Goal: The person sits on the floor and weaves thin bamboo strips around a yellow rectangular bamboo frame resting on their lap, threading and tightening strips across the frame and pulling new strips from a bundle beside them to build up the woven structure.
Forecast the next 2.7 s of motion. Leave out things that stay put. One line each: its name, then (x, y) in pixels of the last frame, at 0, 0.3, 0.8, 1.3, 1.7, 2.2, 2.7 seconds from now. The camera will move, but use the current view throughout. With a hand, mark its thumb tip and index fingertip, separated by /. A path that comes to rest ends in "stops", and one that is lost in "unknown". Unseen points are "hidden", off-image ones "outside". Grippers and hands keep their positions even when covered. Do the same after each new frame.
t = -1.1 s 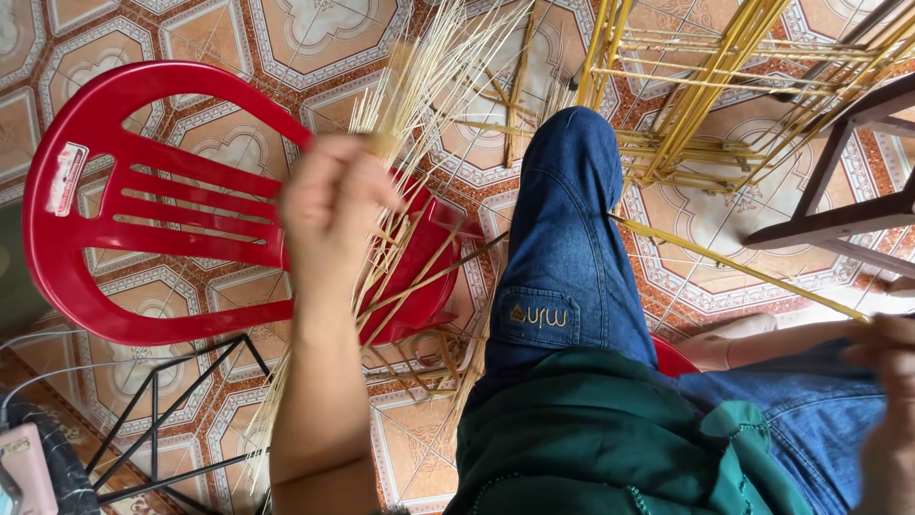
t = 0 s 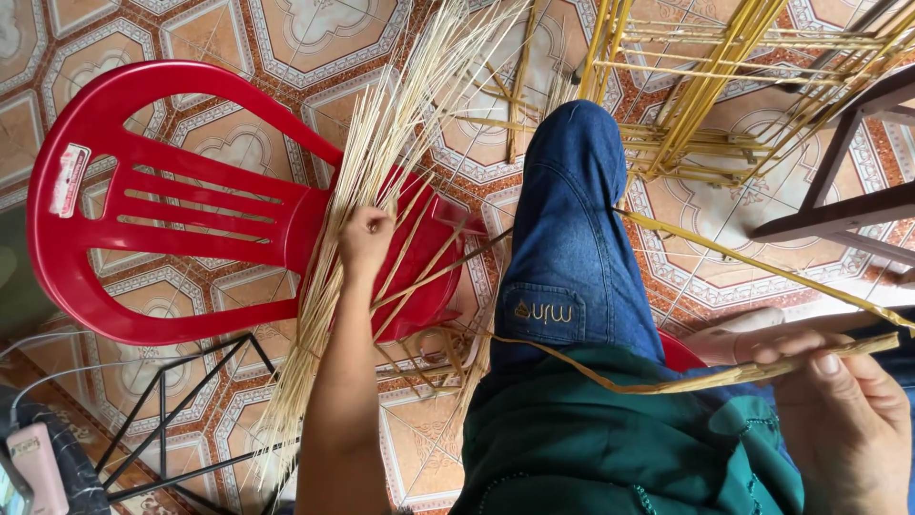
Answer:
long flat tan strip: (686, 383) (689, 385) (702, 358) (749, 400) (759, 393) (735, 381) (730, 379)
curled tan strip: (375, 229) (348, 204) (321, 121) (782, 279) (805, 288) (779, 280) (766, 284)
left hand: (387, 226)/(386, 227) (344, 166)/(343, 153) (294, 75)/(310, 45) (751, 298)/(740, 279) (802, 318)/(799, 300) (783, 306)/(772, 295) (773, 306)/(752, 286)
right hand: (829, 364)/(802, 358) (821, 362)/(780, 358) (846, 361)/(800, 359) (778, 316)/(775, 287) (784, 310)/(775, 298) (766, 305)/(772, 305) (768, 301)/(764, 298)

